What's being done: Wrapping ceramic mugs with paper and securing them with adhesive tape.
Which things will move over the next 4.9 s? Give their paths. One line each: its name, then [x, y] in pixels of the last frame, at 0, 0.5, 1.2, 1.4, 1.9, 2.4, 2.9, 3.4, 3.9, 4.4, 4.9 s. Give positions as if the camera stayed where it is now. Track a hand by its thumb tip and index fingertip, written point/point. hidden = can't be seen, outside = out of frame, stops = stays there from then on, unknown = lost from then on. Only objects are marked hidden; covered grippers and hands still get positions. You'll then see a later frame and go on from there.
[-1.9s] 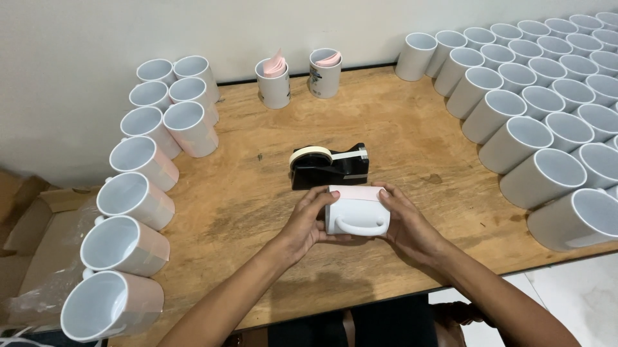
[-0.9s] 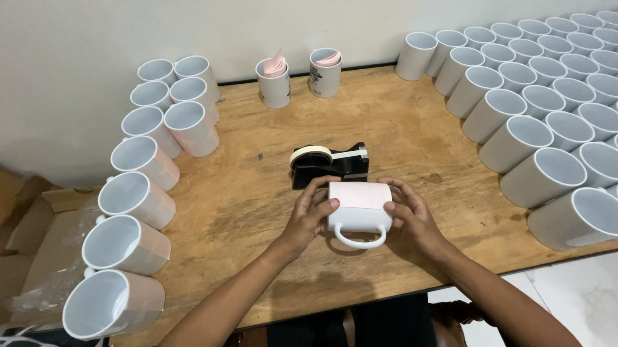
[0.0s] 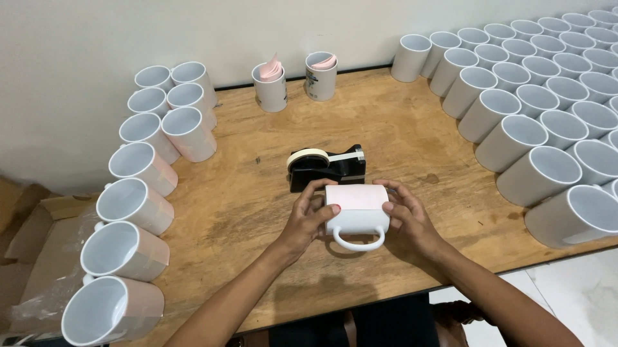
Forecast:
small piece of tape: hidden hidden hidden hidden hidden hidden hidden [366, 153] [377, 146] [365, 219] [364, 223]
left hand: [339, 208]/[335, 183] [337, 207]/[334, 183] [341, 199]/[338, 179] [340, 200]/[339, 181] [335, 202]/[331, 182] [329, 202]/[326, 182] [334, 206]/[329, 182] [335, 209]/[330, 183] [334, 208]/[326, 183] [344, 218]/[328, 188] [349, 230]/[334, 195]
right hand: [382, 203]/[373, 182] [381, 210]/[372, 183] [386, 201]/[375, 182] [384, 202]/[374, 181] [382, 201]/[371, 181] [367, 151]/[361, 144] [352, 150]/[357, 157] [373, 155]/[368, 145] [386, 151]/[391, 141] [369, 219]/[383, 221] [367, 220]/[380, 225]

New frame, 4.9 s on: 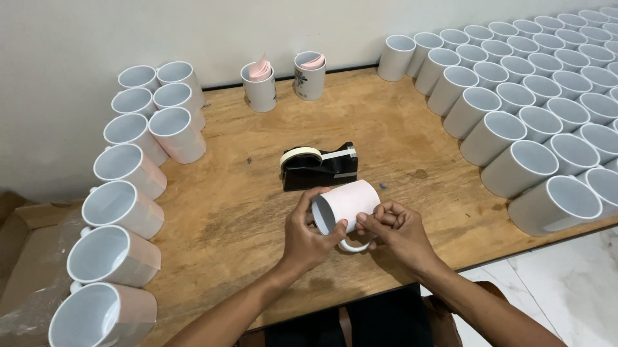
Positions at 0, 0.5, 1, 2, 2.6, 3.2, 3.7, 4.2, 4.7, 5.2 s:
white mug with pink paper wrap: [346, 208] [347, 209] [345, 206] [355, 213] [348, 207] [353, 208] [354, 208] [349, 203] [353, 218] [349, 219]
left hand: [344, 225]/[328, 191] [346, 227]/[328, 191] [335, 213]/[321, 184] [346, 229]/[331, 194] [341, 222]/[322, 191] [353, 236]/[326, 201] [354, 239]/[327, 203] [338, 223]/[319, 189] [333, 220]/[337, 189] [336, 191]/[332, 181]
right hand: [360, 215]/[374, 219] [357, 219]/[380, 234] [360, 219]/[392, 219] [365, 221]/[385, 181] [373, 213]/[383, 187] [360, 230]/[386, 183] [364, 230]/[387, 183] [401, 200]/[376, 177] [381, 194]/[361, 207] [374, 204]/[359, 200]

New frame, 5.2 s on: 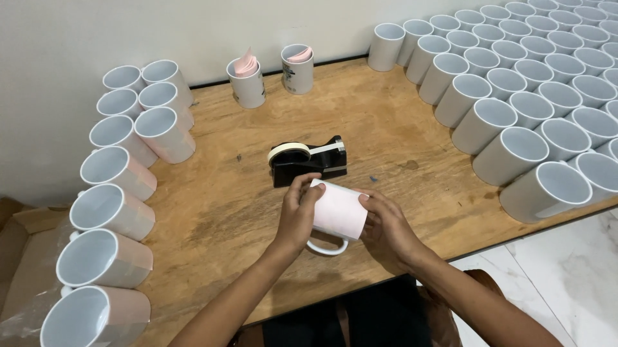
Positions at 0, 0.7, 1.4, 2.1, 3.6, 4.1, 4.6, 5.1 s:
white mug with pink paper wrap: [338, 213] [324, 222] [312, 237] stops
small piece of tape: hidden hidden hidden [348, 141] [352, 143] [356, 179] [324, 224] [320, 225]
left hand: [323, 186]/[321, 176] [320, 184]/[328, 185] [321, 205]/[331, 205] [319, 206]/[330, 206] [318, 207]/[329, 206] [321, 208]/[331, 207] stops
right hand: [362, 197]/[348, 193] [357, 180]/[349, 190] [331, 139]/[333, 146] [353, 141]/[349, 128] [349, 148]/[362, 136] [353, 185]/[374, 175] [324, 224]/[346, 212] [323, 225]/[340, 212]

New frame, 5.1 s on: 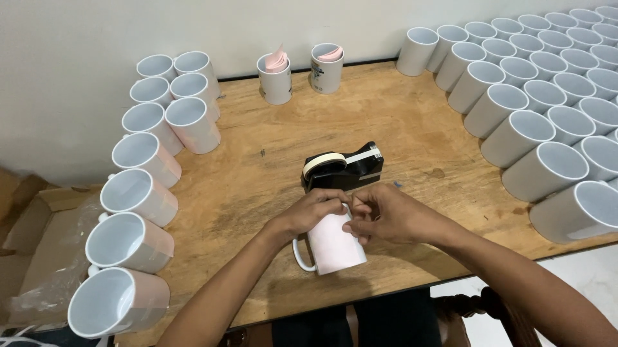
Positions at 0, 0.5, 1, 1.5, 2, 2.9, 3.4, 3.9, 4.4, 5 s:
white mug with pink paper wrap: [335, 242] [335, 241] [336, 241] [336, 241] [334, 241] [336, 243] [336, 242] [336, 242] [335, 242] [331, 230]
left hand: [347, 207]/[355, 209] [346, 208]/[354, 208] [348, 206]/[356, 208] [347, 207]/[355, 211] [346, 209]/[354, 211] [346, 206]/[354, 210] [344, 206]/[354, 209] [346, 208]/[355, 209] [345, 207]/[354, 209] [335, 187]/[336, 191]
right hand: [349, 228]/[368, 216] [347, 229]/[374, 214] [348, 229]/[380, 215] [347, 229]/[380, 217] [349, 230]/[372, 223] [342, 215]/[360, 222] [345, 235]/[359, 226] [344, 223]/[359, 223] [344, 221]/[360, 225] [339, 230]/[332, 206]

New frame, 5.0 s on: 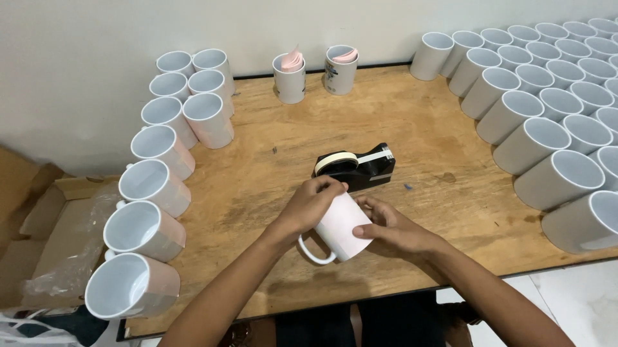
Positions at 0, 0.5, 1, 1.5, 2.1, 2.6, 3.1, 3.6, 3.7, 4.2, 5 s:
white mug with pink paper wrap: [342, 227] [379, 208] [292, 180] [219, 148] [211, 139] [211, 138] [207, 138] [206, 136] [206, 136] [204, 136] [198, 142]
left hand: [348, 185]/[347, 190] [320, 156]/[345, 164] [226, 119]/[224, 112] [253, 145]/[229, 126] [222, 151]/[210, 137] [224, 147]/[212, 139] [224, 157]/[220, 141] [218, 159]/[217, 135] [217, 160]/[216, 134] [229, 150]/[211, 139] [249, 113]/[239, 113]
right hand: [350, 228]/[343, 204] [414, 203]/[353, 200] [278, 215]/[305, 162] [213, 192]/[226, 143] [243, 185]/[250, 146] [270, 193]/[278, 157] [206, 180]/[221, 140] [202, 170]/[221, 133] [199, 168]/[219, 130] [201, 169]/[220, 125] [223, 165]/[235, 99]

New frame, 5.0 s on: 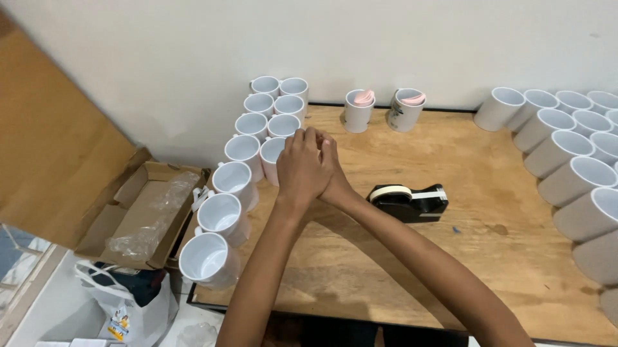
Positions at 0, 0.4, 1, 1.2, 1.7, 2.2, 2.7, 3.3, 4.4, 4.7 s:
plain white mug: [499, 109] [499, 109] [501, 95] [507, 100] [518, 89] [500, 90] [371, 168] [353, 165] [360, 238] [361, 258]
pink paper sheet: hidden hidden hidden hidden hidden hidden hidden [359, 104] [390, 229] [386, 265]
left hand: [327, 144]/[317, 142] [456, 107]/[452, 90] [490, 107]/[496, 90] [492, 117]/[499, 104] [489, 111]/[503, 100] [499, 110]/[486, 98] [352, 148]/[338, 144] [335, 149]/[335, 165] [338, 207]/[359, 223] [350, 230]/[370, 241]
right hand: [293, 181]/[313, 128] [394, 138]/[429, 94] [491, 122]/[521, 106] [494, 119]/[527, 105] [491, 112]/[537, 94] [478, 119]/[532, 82] [382, 203]/[391, 129] [363, 100]/[359, 97] [376, 203]/[370, 205] [371, 247]/[373, 241]

